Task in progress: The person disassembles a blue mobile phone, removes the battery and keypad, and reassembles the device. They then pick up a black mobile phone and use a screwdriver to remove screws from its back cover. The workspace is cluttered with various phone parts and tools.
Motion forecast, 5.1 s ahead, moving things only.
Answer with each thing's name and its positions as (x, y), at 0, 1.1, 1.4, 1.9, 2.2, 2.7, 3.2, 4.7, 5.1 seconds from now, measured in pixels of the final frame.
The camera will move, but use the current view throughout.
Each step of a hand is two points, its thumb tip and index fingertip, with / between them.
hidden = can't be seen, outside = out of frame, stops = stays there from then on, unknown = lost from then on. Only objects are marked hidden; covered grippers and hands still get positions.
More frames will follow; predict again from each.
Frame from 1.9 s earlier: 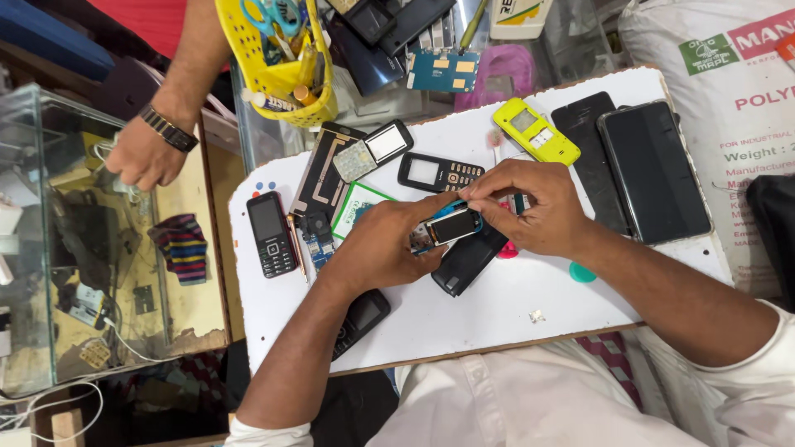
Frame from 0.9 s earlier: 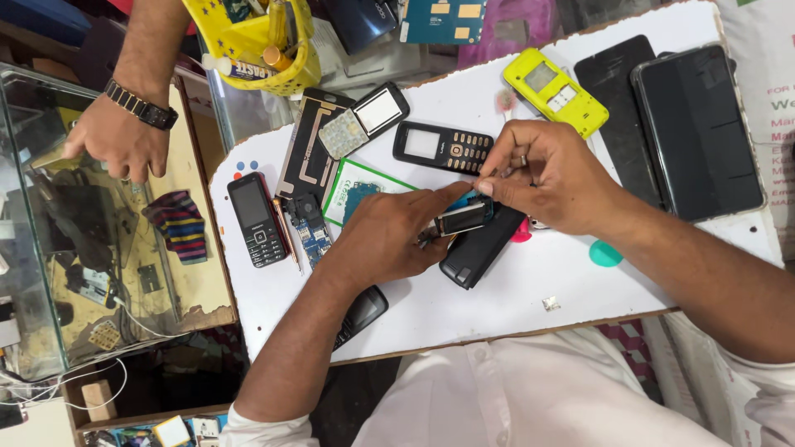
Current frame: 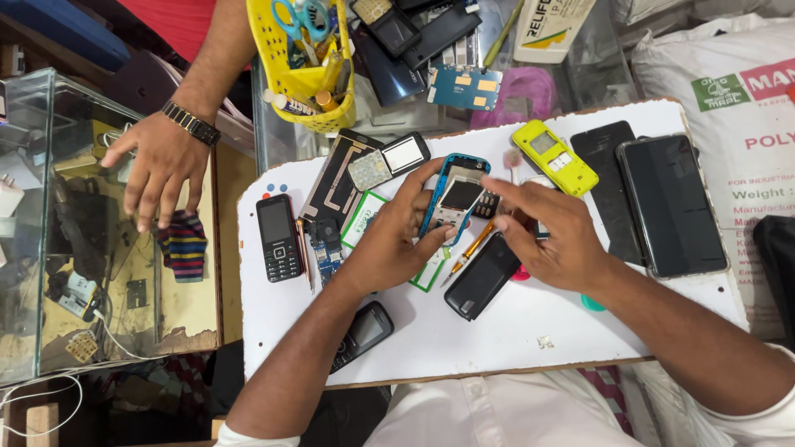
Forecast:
blue phone housing: (455, 196) (421, 195) (411, 215) (410, 207) (399, 196) (416, 186) (441, 197) (438, 199) (437, 135)
phone circuit board with screen: (455, 206) (420, 194) (412, 214) (411, 205) (401, 194) (418, 185) (444, 200) (437, 209) (437, 142)
left hand: (452, 234)/(440, 160) (420, 205)/(420, 168) (410, 193)/(424, 186) (416, 189)/(421, 175) (416, 189)/(415, 166) (438, 174)/(434, 152) (461, 208)/(456, 181) (445, 219)/(441, 182) (448, 147)/(439, 111)
right hand: (500, 222)/(487, 180) (515, 204)/(508, 185) (502, 235)/(483, 226) (491, 232)/(479, 211) (492, 232)/(483, 200) (509, 221)/(505, 203) (527, 205)/(532, 187) (519, 201)/(514, 193) (478, 271)/(476, 261)

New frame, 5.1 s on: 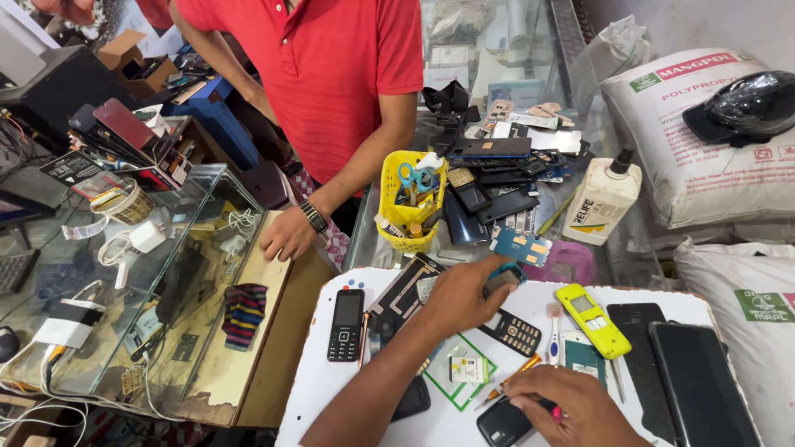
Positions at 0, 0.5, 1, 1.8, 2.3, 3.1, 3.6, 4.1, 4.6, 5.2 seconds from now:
blue phone housing: (503, 279) (518, 261) (489, 345) (513, 354) (511, 355) (517, 358) (523, 358) (520, 358) (508, 399) (518, 398)
phone circuit board with screen: (502, 284) (518, 265) (491, 348) (514, 359) (513, 358) (520, 362) (519, 369) (518, 369) (512, 403) (512, 402)
left hand: (510, 290)/(507, 264) (529, 276)/(525, 252) (513, 359)/(512, 332) (523, 368)/(527, 331) (515, 362)/(525, 326) (524, 368)/(537, 330) (521, 370)/(522, 346) (518, 367)/(518, 351) (521, 381)/(535, 377) (516, 366)/(531, 402)
right hand: (517, 403)/(516, 393) (525, 407)/(524, 393) (553, 366)/(558, 356) (558, 355)/(560, 321) (553, 352)/(555, 341) (549, 355)/(554, 344) (545, 370)/(544, 358) (543, 367)/(542, 354) (550, 377)/(546, 371) (540, 380)/(538, 373)

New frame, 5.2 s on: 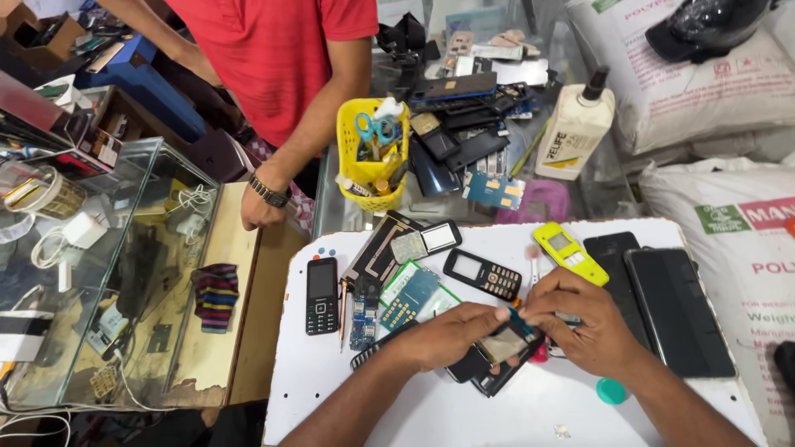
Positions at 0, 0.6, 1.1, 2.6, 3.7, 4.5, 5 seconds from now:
blue phone housing: (507, 340) (460, 287) (465, 295) (461, 295) (418, 274) (427, 278) (432, 283)
phone circuit board with screen: (502, 345) (466, 304) (491, 314) (506, 321) (473, 289) (485, 289) (497, 297)
left hand: (503, 311)/(520, 341) (459, 260)/(493, 261) (475, 271)/(483, 259) (493, 288)/(486, 263) (445, 261)/(434, 239) (454, 266)/(447, 241) (458, 275)/(446, 256)
right hand: (527, 320)/(525, 314) (525, 301)/(521, 288) (511, 306)/(508, 292) (520, 312)/(521, 304) (548, 289)/(542, 278) (534, 278)/(522, 295) (524, 307)/(499, 319)

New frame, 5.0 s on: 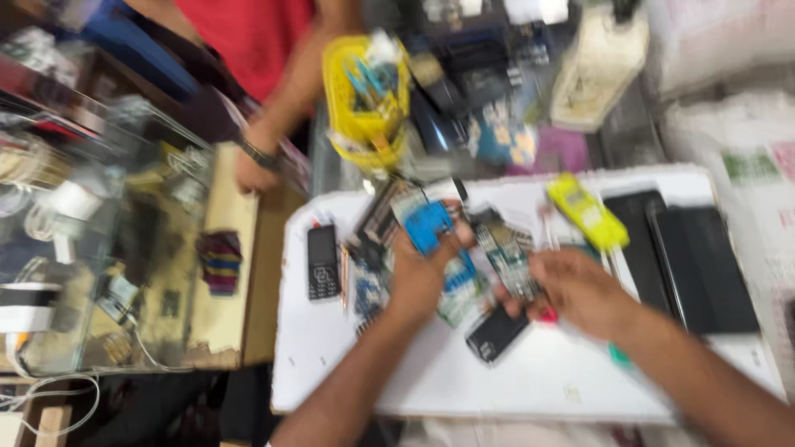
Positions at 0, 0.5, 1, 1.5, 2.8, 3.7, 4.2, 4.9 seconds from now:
blue phone housing: (437, 242) (448, 247) (456, 249) (456, 240) (457, 246) (458, 250) (467, 253) (486, 237)
phone circuit board with screen: (507, 255) (519, 246) (528, 250) (522, 251) (514, 245) (506, 250) (551, 207) (545, 209)
left hand: (465, 233)/(452, 213) (475, 239)/(470, 220) (493, 254)/(482, 224) (494, 247)/(481, 220) (492, 248)/(481, 224) (497, 249)/(480, 221) (463, 214)/(458, 181) (483, 220)/(472, 181)
right hand: (536, 264)/(508, 277) (548, 238)/(527, 236) (544, 252)/(522, 243) (543, 266)/(526, 261) (538, 271)/(521, 261) (530, 276)/(512, 266) (566, 240)/(548, 223) (558, 242)/(554, 235)

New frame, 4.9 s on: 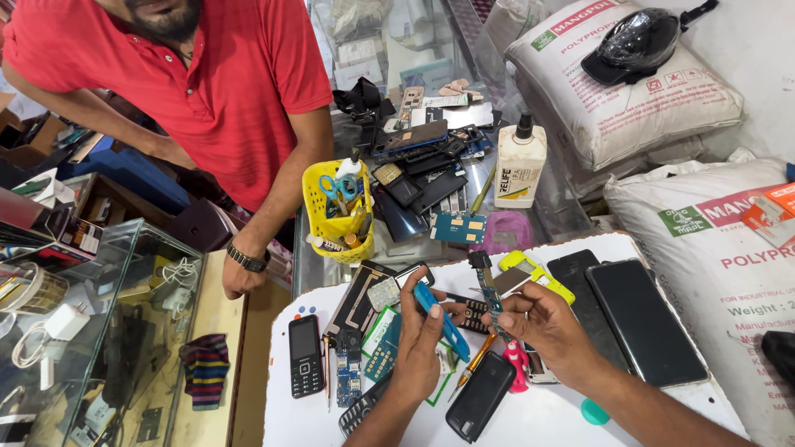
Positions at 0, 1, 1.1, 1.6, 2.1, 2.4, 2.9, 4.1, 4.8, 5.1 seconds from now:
blue phone housing: (440, 319) (455, 318) (458, 320) (460, 313) (455, 321) (460, 314) (459, 315) (458, 321) stops
phone circuit board with screen: (488, 289) (476, 301) (476, 301) (478, 307) (476, 317) (476, 312) (470, 319) stops
left hand: (433, 304)/(425, 271) (460, 320)/(440, 274) (464, 324)/(443, 276) (473, 331)/(451, 279) (466, 338)/(447, 279) (468, 330)/(446, 273) (446, 309)/(448, 281) (433, 305)/(448, 290) (458, 316)/(454, 293) (455, 316)/(454, 297)
right hand: (502, 318)/(501, 311) (493, 334)/(489, 316) (494, 334)/(488, 315) (485, 350)/(488, 318) (488, 359)/(505, 331) (487, 352)/(498, 315) (482, 356)/(488, 311) (485, 358)/(485, 317) (493, 354)/(481, 314) (492, 352)/(483, 308)

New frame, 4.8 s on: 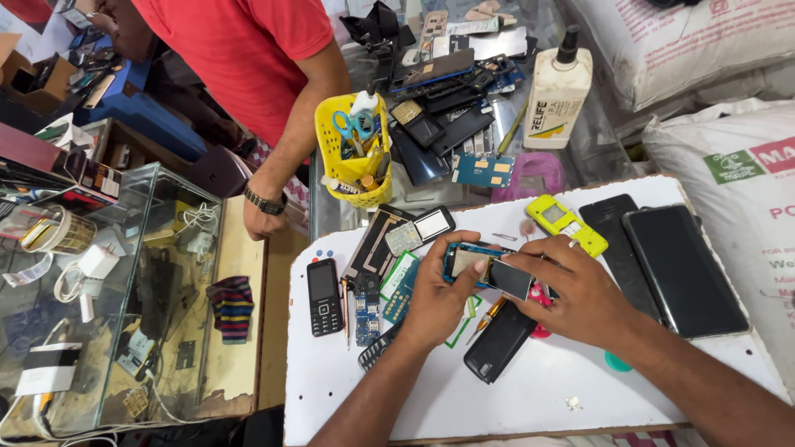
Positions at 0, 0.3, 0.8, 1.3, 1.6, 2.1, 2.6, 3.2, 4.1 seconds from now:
blue phone housing: (482, 267) (480, 268) (483, 262) (481, 247) (484, 247) (487, 252) (494, 270) (521, 271) (504, 271)
phone circuit board with screen: (491, 272) (491, 272) (486, 263) (486, 252) (489, 253) (486, 257) (482, 293) (510, 291) (508, 277)
left hand: (482, 263)/(478, 239) (479, 262)/(479, 243) (464, 259)/(458, 243) (468, 258)/(457, 245) (468, 263)/(454, 251) (467, 265)/(452, 253) (471, 294)/(452, 272) (481, 292)/(498, 257) (491, 268)/(481, 254)
right hand: (516, 302)/(508, 261) (516, 300)/(511, 254) (513, 283)/(524, 241) (515, 282)/(528, 245) (520, 277)/(537, 234) (533, 282)/(545, 240) (543, 290)/(543, 257) (540, 272)/(540, 246) (512, 286)/(522, 251)

